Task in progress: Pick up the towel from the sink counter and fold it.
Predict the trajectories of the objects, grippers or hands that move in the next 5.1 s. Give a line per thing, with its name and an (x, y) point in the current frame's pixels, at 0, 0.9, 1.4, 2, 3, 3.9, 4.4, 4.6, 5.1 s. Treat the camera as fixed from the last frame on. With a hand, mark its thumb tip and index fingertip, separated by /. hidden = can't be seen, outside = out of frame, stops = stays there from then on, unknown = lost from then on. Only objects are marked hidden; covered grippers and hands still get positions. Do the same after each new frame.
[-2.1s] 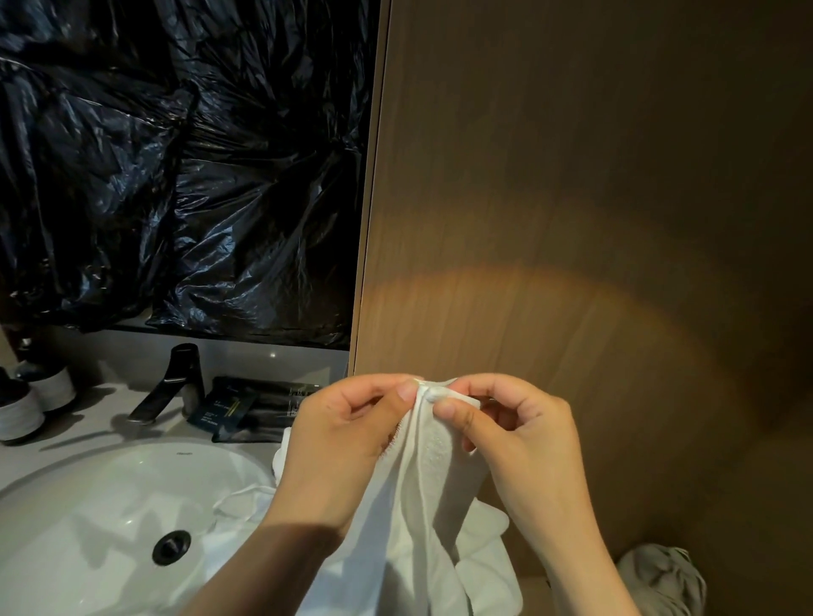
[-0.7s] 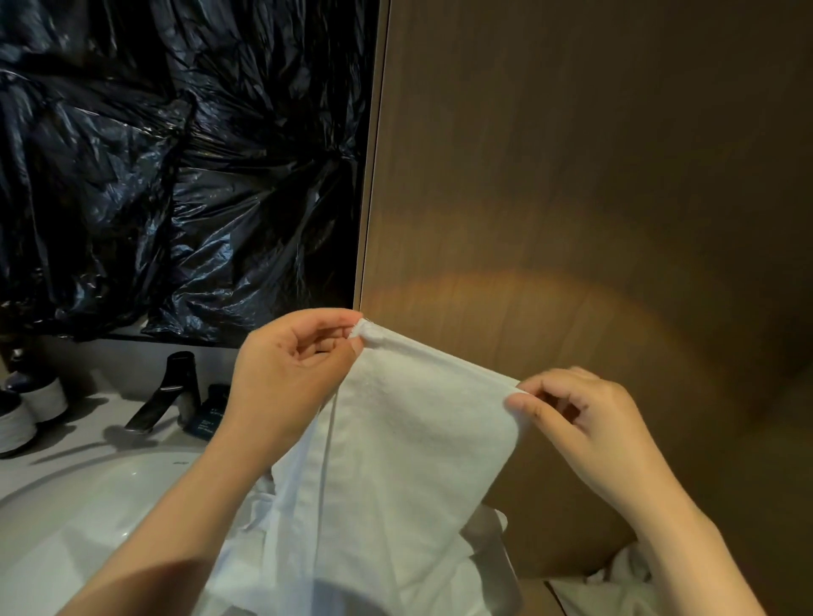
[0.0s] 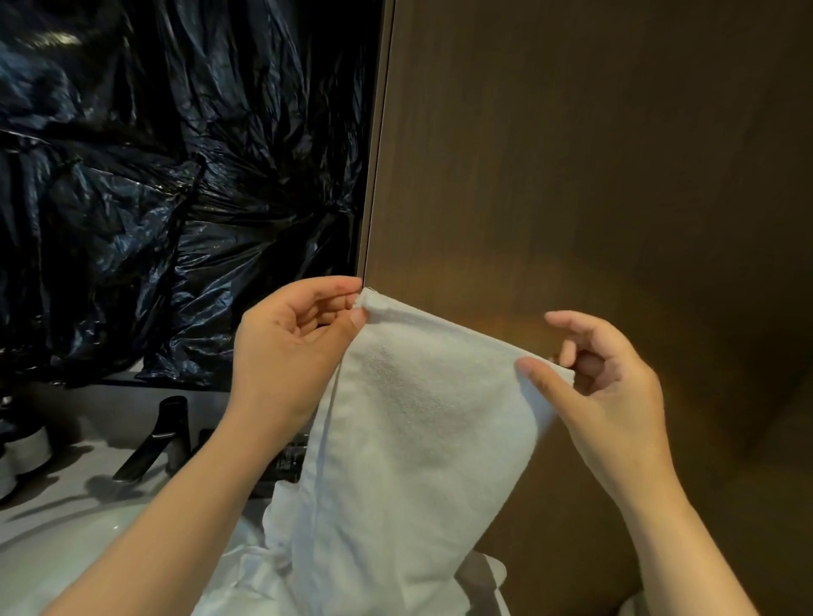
white hand towel: (394, 483) (423, 508) (424, 524) outside outside outside outside outside outside
left hand: (363, 312)/(361, 277) (426, 390)/(426, 360) (394, 456)/(387, 454) (398, 554)/(369, 572) (341, 592)/(283, 609) outside outside/(247, 611) outside outside
right hand: (524, 361)/(544, 319) (467, 355)/(459, 368) (486, 342)/(482, 353) (507, 515)/(518, 557) (534, 566)/(530, 598) outside/(314, 590) outside outside (358, 569)/(351, 573)

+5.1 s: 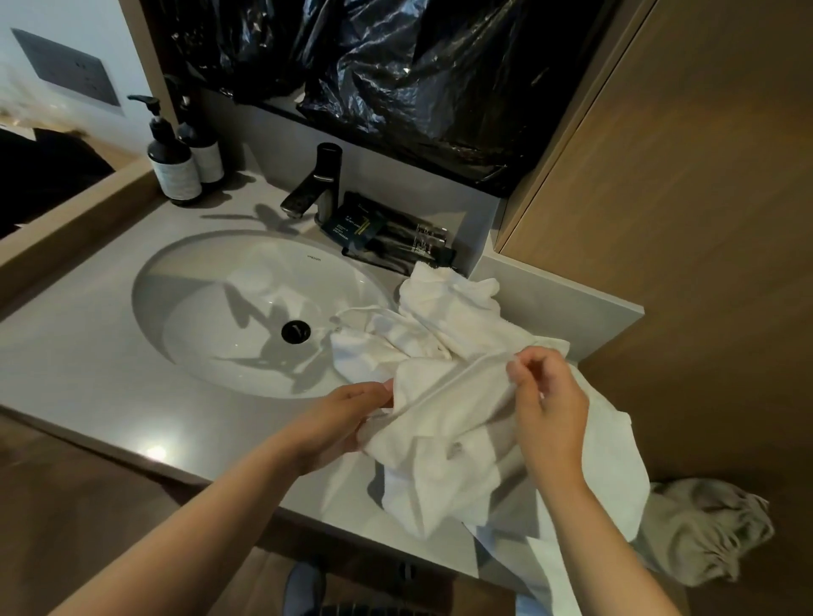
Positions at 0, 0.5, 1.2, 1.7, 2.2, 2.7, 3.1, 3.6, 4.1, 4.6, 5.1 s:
white hand towel: (476, 438) (500, 429) (502, 412) (476, 415) (484, 420) (485, 440) (473, 433) (466, 413) (473, 417) (477, 442) (474, 447)
left hand: (395, 381)/(412, 388) (434, 326)/(440, 335) (358, 359)/(367, 373) (390, 418)/(379, 414) (431, 423)/(414, 408) (376, 414)/(384, 414) (357, 392)/(350, 404) (371, 355)/(359, 379) (362, 380)/(348, 407) (371, 422)/(356, 453) (372, 409)/(356, 424)
right hand: (511, 361)/(508, 362) (519, 355)/(516, 357) (433, 395)/(433, 369) (501, 302)/(497, 314) (502, 307)/(497, 323) (469, 358)/(468, 362) (474, 330)/(467, 339) (473, 293)/(468, 296) (449, 316)/(450, 312) (433, 347)/(429, 358) (427, 372)/(437, 368)

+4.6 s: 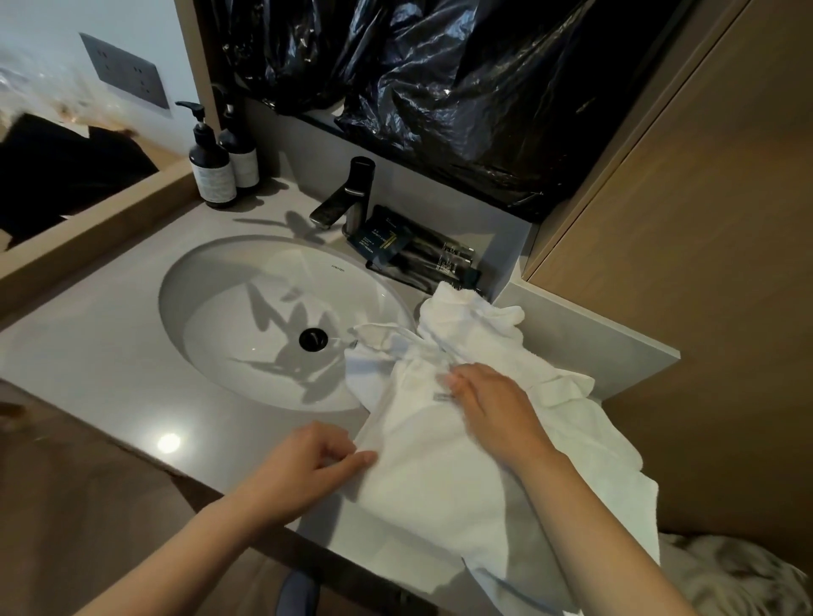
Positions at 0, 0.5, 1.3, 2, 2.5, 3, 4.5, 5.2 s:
white hand towel: (489, 483) (485, 486) (489, 476) (483, 468) (479, 461) (486, 464) (505, 472) (493, 466)
left hand: (379, 450)/(361, 479) (381, 433)/(364, 446) (379, 406)/(362, 438) (401, 348)/(412, 348) (397, 367)/(394, 357) (405, 366)/(387, 384) (416, 340)/(401, 374) (423, 343)/(404, 346)
right hand: (450, 374)/(445, 384) (442, 399)/(452, 396) (438, 389)/(442, 385) (447, 366)/(440, 365) (441, 358)/(441, 368) (532, 408)/(532, 398) (587, 406)/(598, 454) (567, 406)/(565, 427)

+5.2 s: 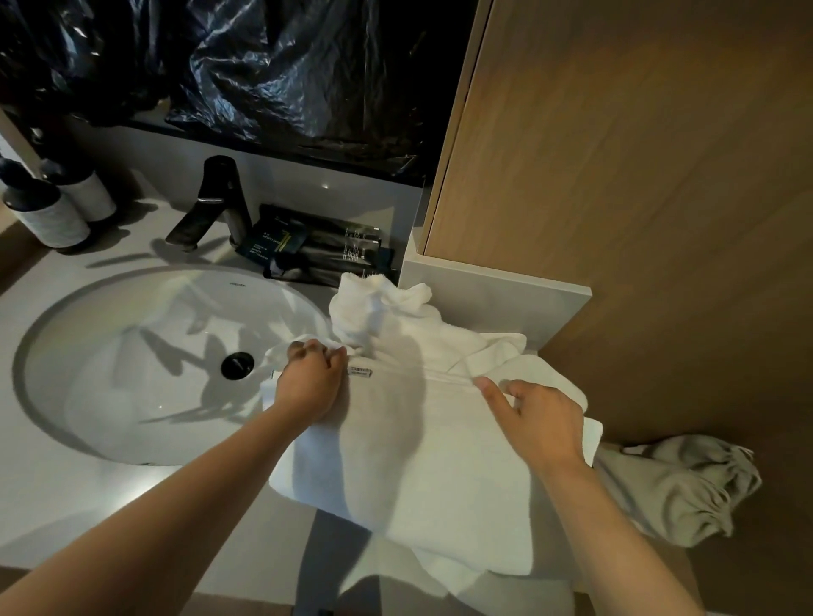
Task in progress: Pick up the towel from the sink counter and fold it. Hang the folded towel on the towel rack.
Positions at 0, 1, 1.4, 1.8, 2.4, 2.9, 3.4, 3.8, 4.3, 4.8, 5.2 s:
white hand towel: (432, 457) (469, 419) (486, 313) (451, 424) (449, 453) (450, 454) (474, 464) outside hidden hidden hidden
left hand: (334, 348)/(319, 355) (429, 349)/(397, 333) (444, 320)/(406, 300) (420, 500)/(401, 469) (491, 388)/(478, 363) (520, 416)/(479, 344) (566, 372)/(530, 365) outside unknown
right hand: (487, 377)/(498, 394) (555, 357)/(586, 383) (596, 339)/(602, 336) (537, 490)/(544, 477) (546, 469)/(537, 503) (540, 492)/(537, 484) (637, 515)/(627, 490) unknown

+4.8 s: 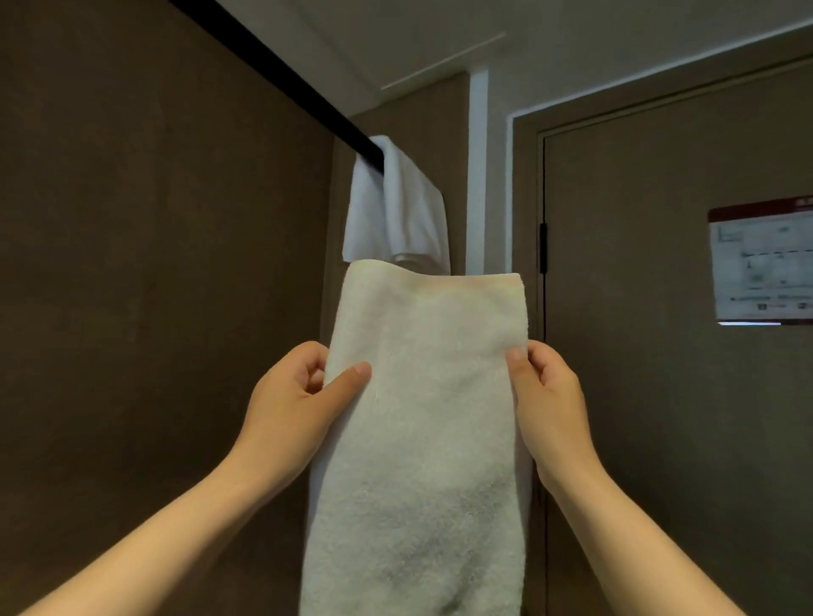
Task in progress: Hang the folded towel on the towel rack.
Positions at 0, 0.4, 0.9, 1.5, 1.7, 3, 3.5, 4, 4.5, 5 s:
white hand towel: (419, 457) (376, 380) (359, 334) (355, 307) (334, 308) (276, 229) (285, 230) (299, 228) (308, 224) (300, 167)
left hand: (364, 364)/(350, 378) (324, 297)/(311, 315) (310, 230)/(289, 250) (318, 201)/(321, 201) (323, 232)/(323, 197) (306, 43)/(251, 50) (297, 40)/(245, 29) (302, 115)/(265, 101) (309, 109)/(269, 81) (302, 39)/outside
right hand: (515, 343)/(494, 346) (447, 292)/(432, 288) (408, 238)/(398, 241) (400, 215)/(401, 208) (376, 241)/(374, 210) (369, 110)/(377, 147) (342, 98)/(339, 112) (348, 102)/(345, 124) (383, 165)/(378, 202) (374, 102)/(375, 123)

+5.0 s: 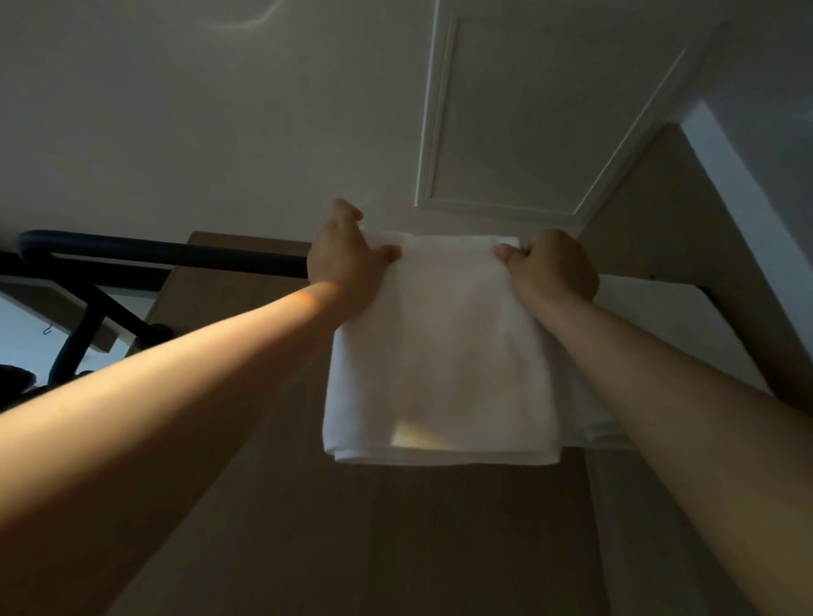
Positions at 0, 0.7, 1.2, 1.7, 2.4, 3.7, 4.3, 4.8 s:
left hand: (394, 239)/(356, 215) (397, 256)/(356, 235) (371, 263)/(359, 288) (376, 242)/(344, 256) (400, 344)/(391, 368) (371, 390)/(341, 367) (382, 393)/(378, 392) (389, 391)/(380, 395)
right hand: (500, 241)/(524, 257) (497, 268)/(521, 254) (502, 280)/(501, 306) (500, 256)/(530, 267) (488, 349)/(485, 380) (492, 356)/(521, 416) (431, 273)/(460, 270) (457, 289)/(481, 260)

